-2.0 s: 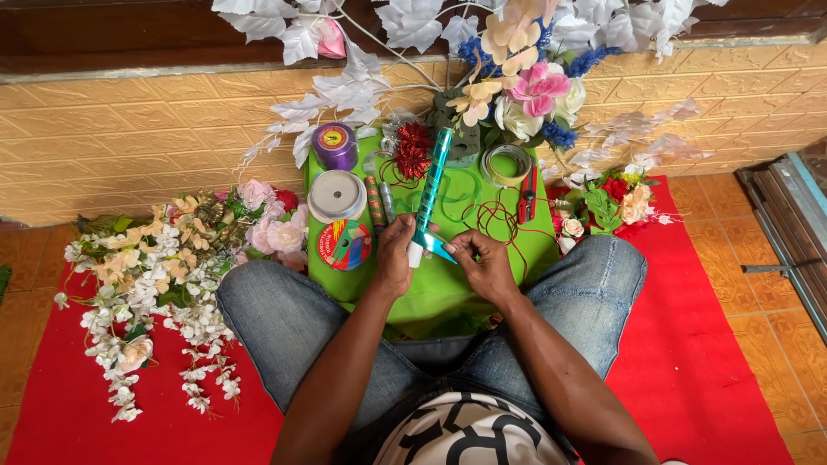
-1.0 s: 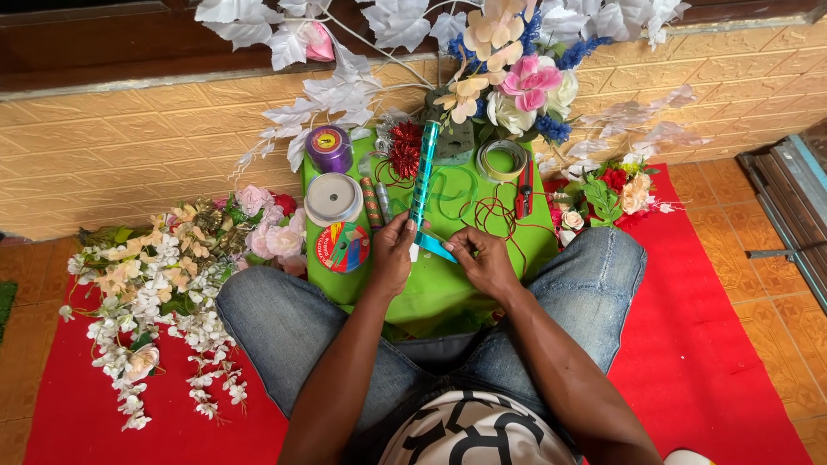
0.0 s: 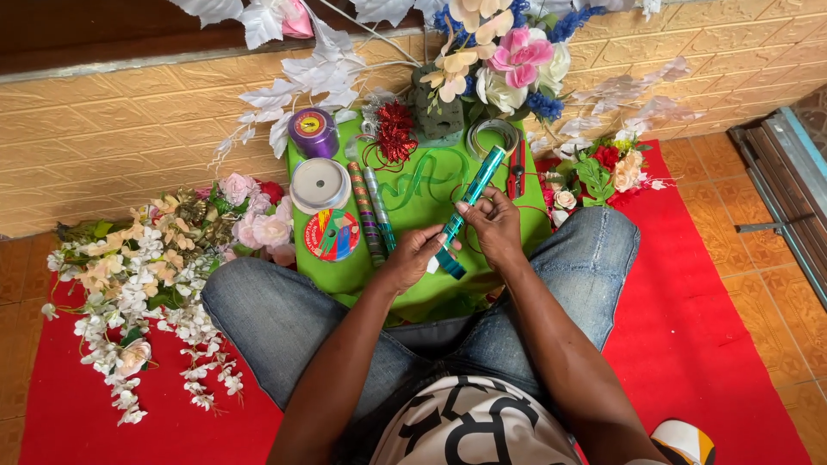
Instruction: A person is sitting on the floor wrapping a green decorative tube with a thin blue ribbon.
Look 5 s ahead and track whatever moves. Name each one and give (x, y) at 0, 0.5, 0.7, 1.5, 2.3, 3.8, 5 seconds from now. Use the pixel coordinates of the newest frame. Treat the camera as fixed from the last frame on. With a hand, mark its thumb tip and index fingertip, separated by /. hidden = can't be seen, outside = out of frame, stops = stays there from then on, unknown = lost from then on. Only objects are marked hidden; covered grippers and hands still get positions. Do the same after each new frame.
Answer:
tube wrapped in shiny teal ribbon: (467, 207) (446, 190) (440, 188) (428, 180) (463, 200) (433, 181) (452, 180)
left hand: (446, 236)/(457, 224) (432, 221)/(443, 209) (426, 217)/(436, 204) (411, 211)/(421, 201) (447, 229)/(458, 221) (430, 224)/(430, 204) (441, 236)/(434, 213)
right hand: (463, 206)/(472, 191) (450, 215)/(443, 208) (444, 224)/(437, 214) (447, 219)/(445, 216) (455, 213)/(456, 194) (433, 235)/(433, 214) (442, 229)/(440, 216)

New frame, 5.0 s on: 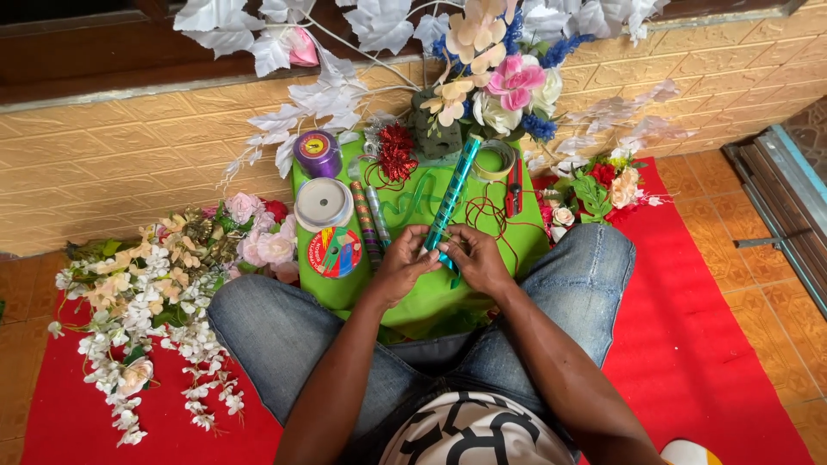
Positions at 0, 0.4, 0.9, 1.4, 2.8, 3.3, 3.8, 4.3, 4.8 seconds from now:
left hand: (441, 252)/(434, 229) (435, 245)/(435, 231) (426, 243)/(438, 240) (434, 247)/(443, 246) (432, 245)/(431, 238) (436, 249)/(433, 235) (434, 249)/(432, 238) stops

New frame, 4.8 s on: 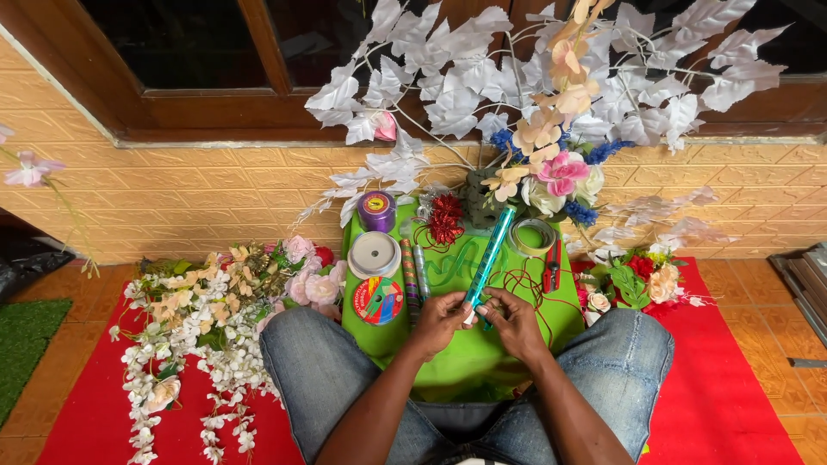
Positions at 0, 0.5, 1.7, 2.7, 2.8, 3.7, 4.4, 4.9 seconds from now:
tube wrapped in shiny teal ribbon: (488, 264) (491, 262) (472, 242) (468, 240) (464, 238) (469, 240) (495, 249) (482, 244)
left hand: (473, 304)/(475, 295) (480, 308)/(477, 292) (457, 288)/(452, 278) (453, 284)/(445, 272) (447, 283)/(443, 268) (448, 281)/(445, 267) (456, 277)/(462, 262) (454, 278)/(453, 263)
right hand: (479, 308)/(481, 290) (481, 308)/(483, 291) (485, 301)/(482, 288) (456, 329)/(450, 329) (472, 323)/(463, 323) (487, 321)/(484, 316) (509, 296)/(507, 282) (462, 285)/(463, 278)

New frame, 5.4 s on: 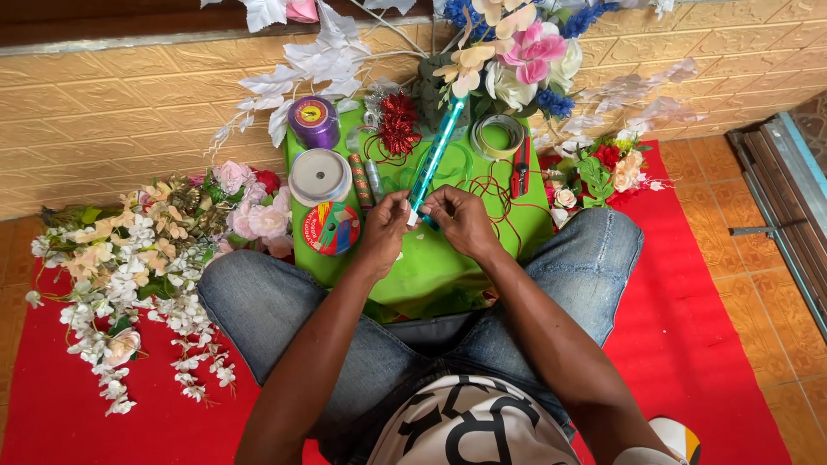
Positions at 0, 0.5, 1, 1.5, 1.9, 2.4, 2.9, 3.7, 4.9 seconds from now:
tube wrapped in shiny teal ribbon: (435, 159) (433, 164) (422, 176) (404, 168) (401, 177) (407, 181) (404, 178) (393, 177) (402, 179)
left hand: (407, 203)/(412, 193) (414, 210)/(420, 202) (425, 213)/(425, 221) (412, 205)/(417, 210) (412, 211)/(413, 202) (422, 218)/(418, 213) (416, 215)/(417, 204) (409, 211)/(409, 202) (420, 220)/(415, 212)
right hand: (425, 209)/(425, 208) (423, 218)/(429, 209) (424, 233)/(423, 216) (428, 236)/(423, 220) (434, 227)/(433, 228) (434, 233)/(433, 230) (438, 230)/(434, 231) (434, 234)/(430, 226) (431, 226)/(437, 220)

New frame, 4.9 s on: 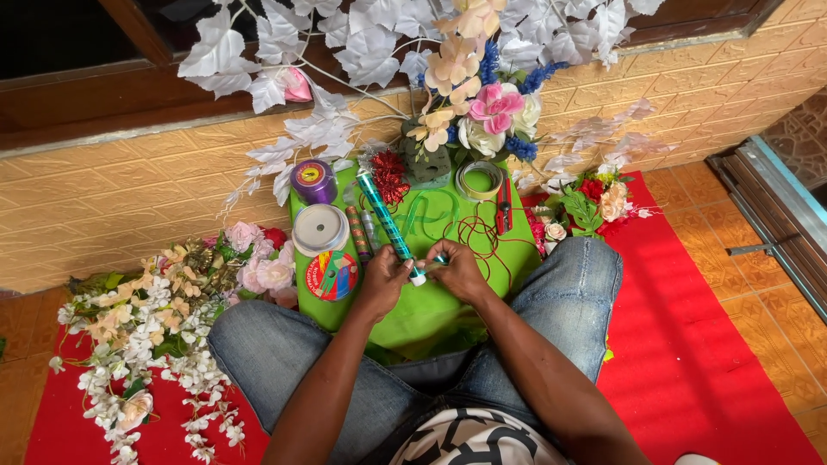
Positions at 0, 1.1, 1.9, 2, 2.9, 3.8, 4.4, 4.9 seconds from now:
tube wrapped in shiny teal ribbon: (390, 225) (355, 224) (350, 226) (350, 226) (360, 221) (366, 226) (358, 223) (375, 230)
left hand: (410, 260)/(406, 254) (387, 246)/(380, 240) (386, 244)/(379, 243) (387, 242)/(379, 242) (388, 248)/(378, 238) (390, 247)/(390, 236) (388, 246)/(370, 227) (397, 248)/(397, 239)
right hand: (419, 266)/(425, 259) (433, 255)/(427, 241) (421, 264)/(418, 261) (415, 266)/(416, 258) (424, 261)/(423, 268) (431, 255)/(425, 261) (439, 244)/(436, 256) (430, 251)/(431, 257)

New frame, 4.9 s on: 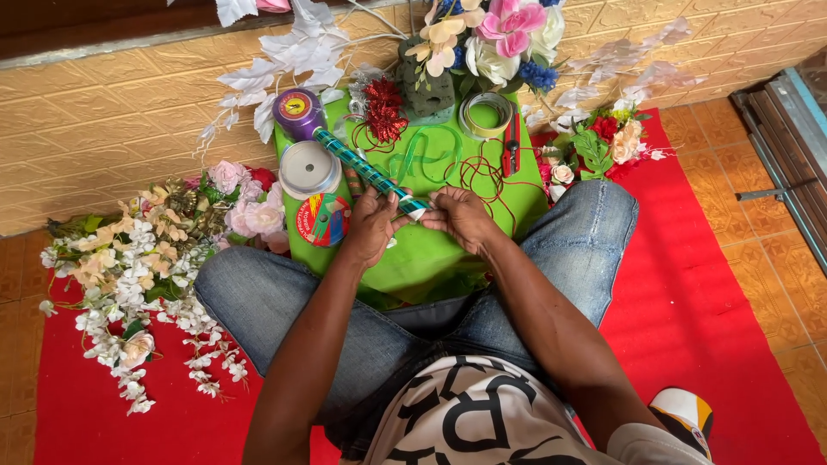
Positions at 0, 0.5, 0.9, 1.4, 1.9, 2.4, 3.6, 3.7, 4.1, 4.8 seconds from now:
tube wrapped in shiny teal ribbon: (370, 172) (381, 175) (370, 174) (347, 173) (358, 167) (349, 166) (379, 170) (377, 170) (373, 173) (392, 177)
left hand: (394, 192)/(394, 183) (406, 202)/(406, 192) (398, 194)/(398, 186) (386, 186)/(371, 173) (394, 193)/(369, 172) (388, 190)/(374, 177) (410, 204)/(404, 192) (410, 204)/(405, 192) (406, 202)/(398, 188) (426, 210)/(399, 193)
right hand: (431, 196)/(431, 202) (438, 183)/(436, 193) (432, 190)/(429, 202) (437, 211)/(435, 208) (417, 224)/(415, 221) (420, 223)/(421, 224) (422, 205)/(421, 209) (423, 202)/(421, 208) (425, 202)/(419, 210) (426, 212)/(423, 204)

